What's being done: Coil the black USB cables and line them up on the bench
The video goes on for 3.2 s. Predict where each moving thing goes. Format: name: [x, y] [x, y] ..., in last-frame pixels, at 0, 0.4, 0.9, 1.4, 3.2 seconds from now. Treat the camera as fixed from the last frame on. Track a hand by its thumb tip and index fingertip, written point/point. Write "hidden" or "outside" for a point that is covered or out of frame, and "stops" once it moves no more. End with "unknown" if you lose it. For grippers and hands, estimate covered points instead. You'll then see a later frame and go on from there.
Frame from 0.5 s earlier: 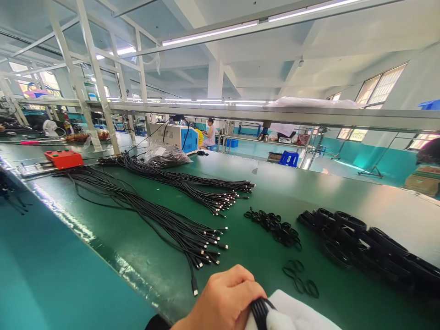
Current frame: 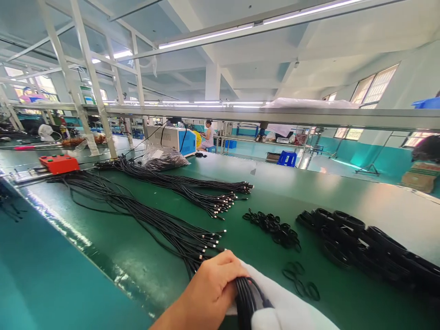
coiled black USB cable: [248, 303] [249, 296] [246, 297] [250, 282] [309, 258]
left hand: [237, 279]/[255, 292] [232, 276]/[245, 260] [233, 276]/[242, 273] [233, 302]/[237, 296] [258, 256]/[255, 262]
right hand: [243, 310]/[226, 272] [240, 312]/[219, 284] [235, 297]/[222, 293] [239, 270]/[234, 272] [316, 253]/[287, 238]

